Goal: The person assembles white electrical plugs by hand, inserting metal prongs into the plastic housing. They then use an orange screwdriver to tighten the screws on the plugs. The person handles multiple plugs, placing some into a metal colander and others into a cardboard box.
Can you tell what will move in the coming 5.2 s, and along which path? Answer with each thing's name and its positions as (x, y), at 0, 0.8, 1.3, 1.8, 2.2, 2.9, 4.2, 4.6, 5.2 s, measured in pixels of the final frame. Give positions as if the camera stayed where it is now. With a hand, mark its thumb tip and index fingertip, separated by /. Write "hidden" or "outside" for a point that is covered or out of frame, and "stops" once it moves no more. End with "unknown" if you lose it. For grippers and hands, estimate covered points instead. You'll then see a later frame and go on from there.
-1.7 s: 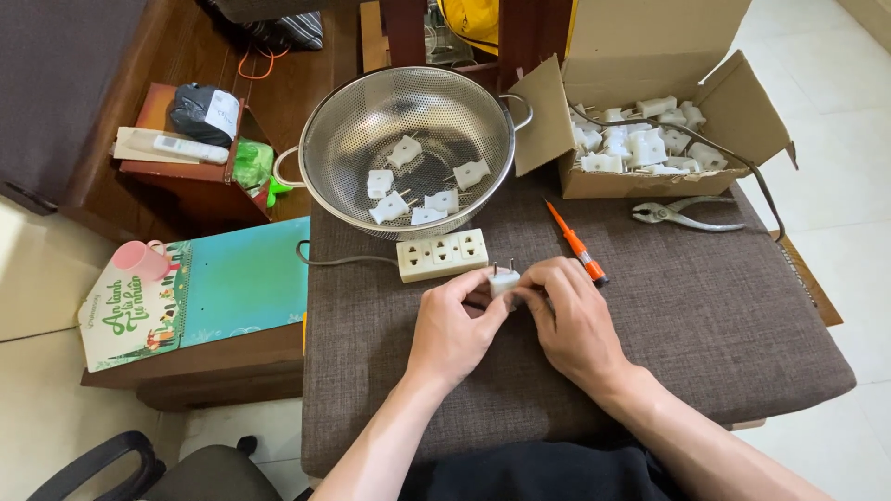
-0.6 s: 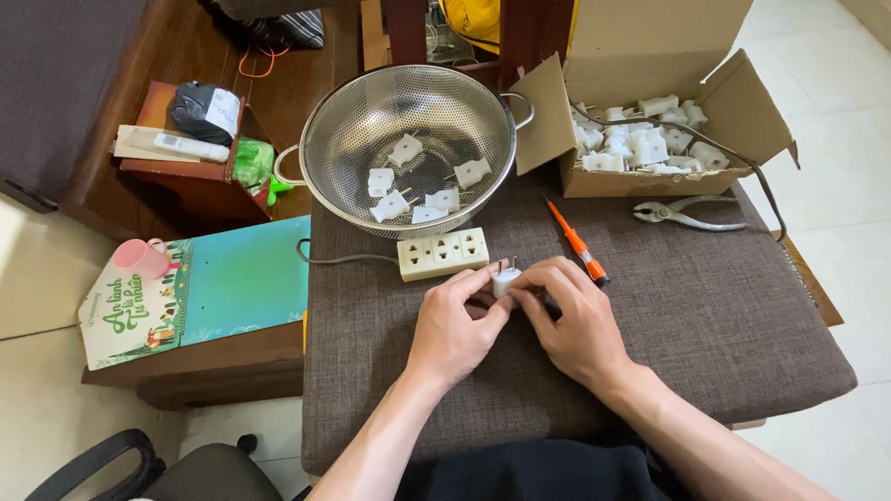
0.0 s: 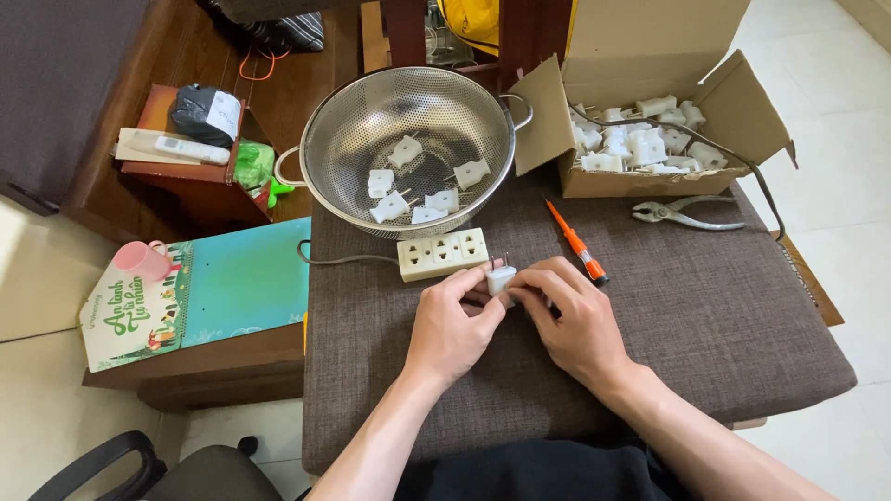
left hand: (509, 298)/(502, 260) (503, 297)/(509, 252) (506, 301)/(509, 252) (506, 296)/(511, 257) (505, 293)/(513, 262) (523, 298)/(517, 288) (500, 285)/(491, 273) (507, 287)/(497, 278) (505, 296)/(503, 273)
right hand: (515, 286)/(516, 281) (514, 292)/(516, 268) (515, 290)/(517, 273) (518, 287)/(522, 270) (520, 287)/(521, 260) (527, 277)/(516, 267) (551, 270)/(549, 261) (527, 281)/(529, 273) (523, 284)/(529, 279)

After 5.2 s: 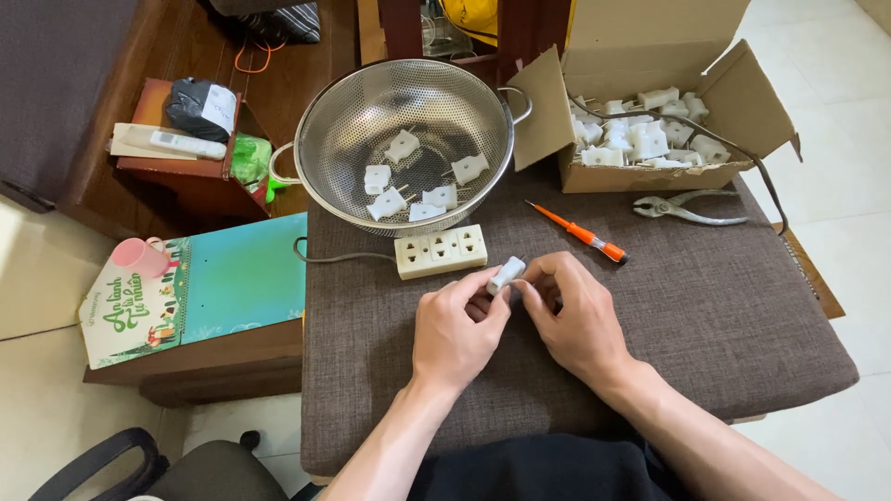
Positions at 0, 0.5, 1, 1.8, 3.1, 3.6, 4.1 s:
white two-prong plug: (505, 274) (506, 275) (507, 277) (505, 277) (504, 284) (493, 273) (486, 268)
left hand: (503, 294)/(501, 271) (503, 293)/(502, 273) (506, 294)/(506, 275) (504, 290)/(505, 277) (511, 304)/(508, 286) (499, 286)/(491, 286) (495, 280)/(486, 283)
right hand: (521, 282)/(527, 277) (519, 285)/(522, 279) (520, 285)/(521, 279) (523, 282)/(519, 276) (515, 283)/(517, 264) (584, 265)/(600, 237) (618, 247)/(612, 245)

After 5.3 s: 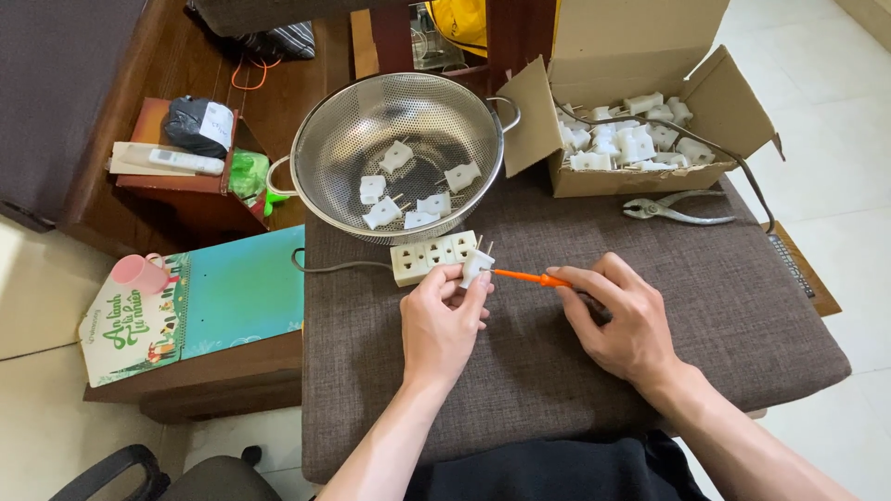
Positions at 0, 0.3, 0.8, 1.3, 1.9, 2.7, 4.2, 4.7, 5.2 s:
orange screwdriver: (548, 281) (551, 285) (557, 282) (557, 290) (553, 299) stops
left hand: (484, 279)/(476, 275) (484, 286)/(477, 277) (484, 286)/(479, 281) stops
right hand: (558, 284)/(553, 271) (560, 287)/(555, 281) (567, 283)/(560, 279) (573, 292)/(567, 288) (565, 303)/(558, 308) (561, 313)/(564, 294) (570, 302)/(564, 319) (561, 305)/(557, 299) (564, 306)/(560, 302)

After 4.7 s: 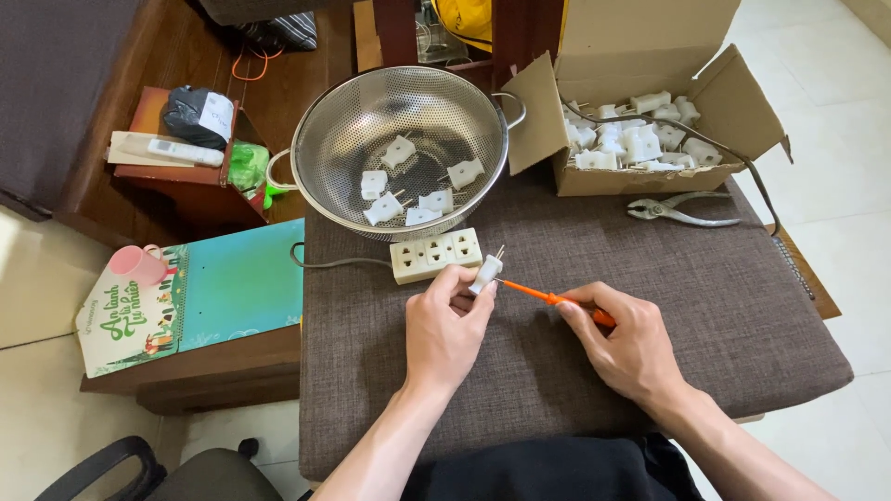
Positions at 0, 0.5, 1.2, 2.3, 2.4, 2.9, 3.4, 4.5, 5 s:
orange screwdriver: (557, 301) (556, 302) (560, 299) (561, 294) (561, 294) (561, 295) (561, 295) (561, 295) (574, 286)
right hand: (564, 305)/(560, 299) (566, 307)/(562, 303) (569, 301)/(565, 304) (574, 296)/(570, 302) (574, 296)/(570, 302) (574, 297)/(570, 301) (573, 296)/(569, 301) (572, 298)/(569, 301) (585, 291)/(582, 286)

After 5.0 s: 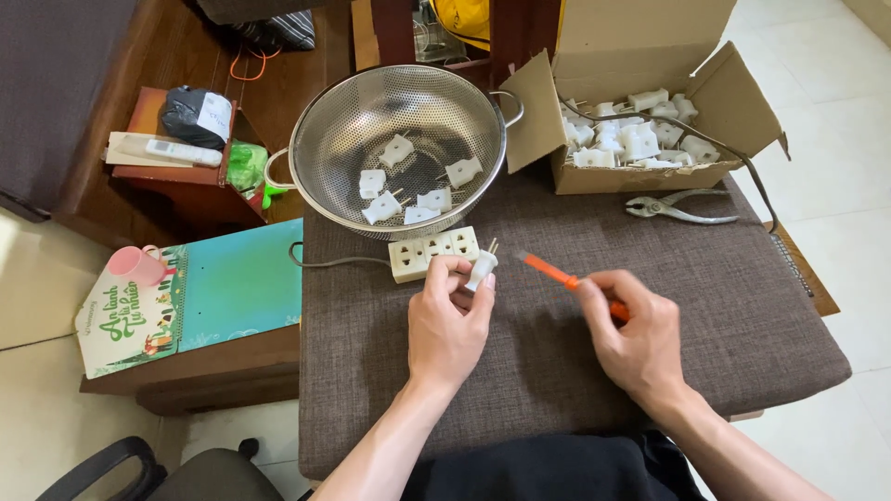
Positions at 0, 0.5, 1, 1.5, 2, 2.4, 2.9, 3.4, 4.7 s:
white two-prong plug: (480, 269) (506, 276) (526, 292) (656, 116) (664, 142) stops
orange screwdriver: (572, 284) (545, 262) (545, 262) (545, 262) (545, 262) (523, 264) (611, 214) (598, 218) (614, 236)
left hand: (488, 280)/(471, 276) (512, 289)/(495, 281) (525, 308)/(519, 288) (508, 298)/(510, 292) (534, 355)/(527, 299) (538, 382)/(543, 334) (553, 361)/(561, 299) (589, 317)/(566, 248) (646, 419)/(647, 347)
right hand: (583, 289)/(580, 284) (575, 279)/(576, 259) (540, 304)/(541, 281) (676, 128)/(672, 116) (563, 287)/(550, 254) (520, 311)/(506, 278) (630, 234)/(605, 223) (621, 233)/(598, 229) (636, 245)/(611, 240)

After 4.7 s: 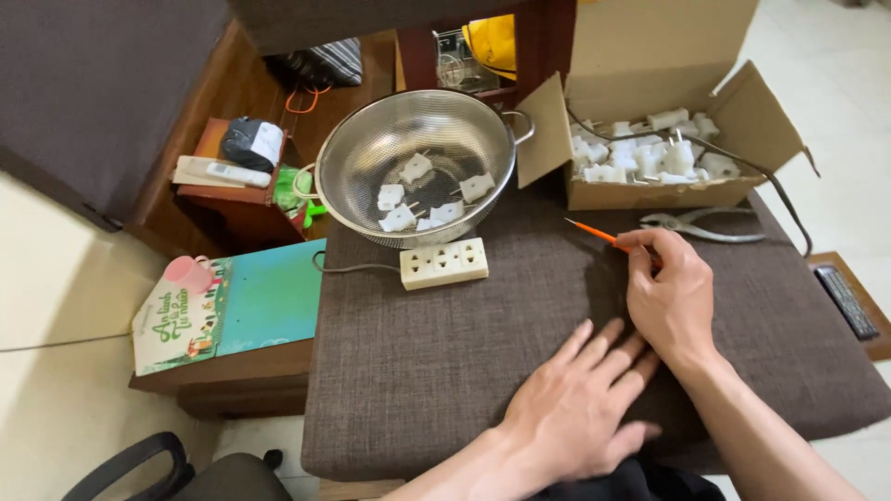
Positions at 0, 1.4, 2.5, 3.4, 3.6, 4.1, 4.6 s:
left hand: (652, 432)/(653, 356) (538, 314)/(543, 327) (537, 315)/(541, 326) (540, 313)/(543, 325) (542, 314)/(545, 324) (499, 258)/(514, 269) (374, 190)/(383, 179)
right hand: (641, 251)/(617, 246) (613, 250)/(611, 239) stops

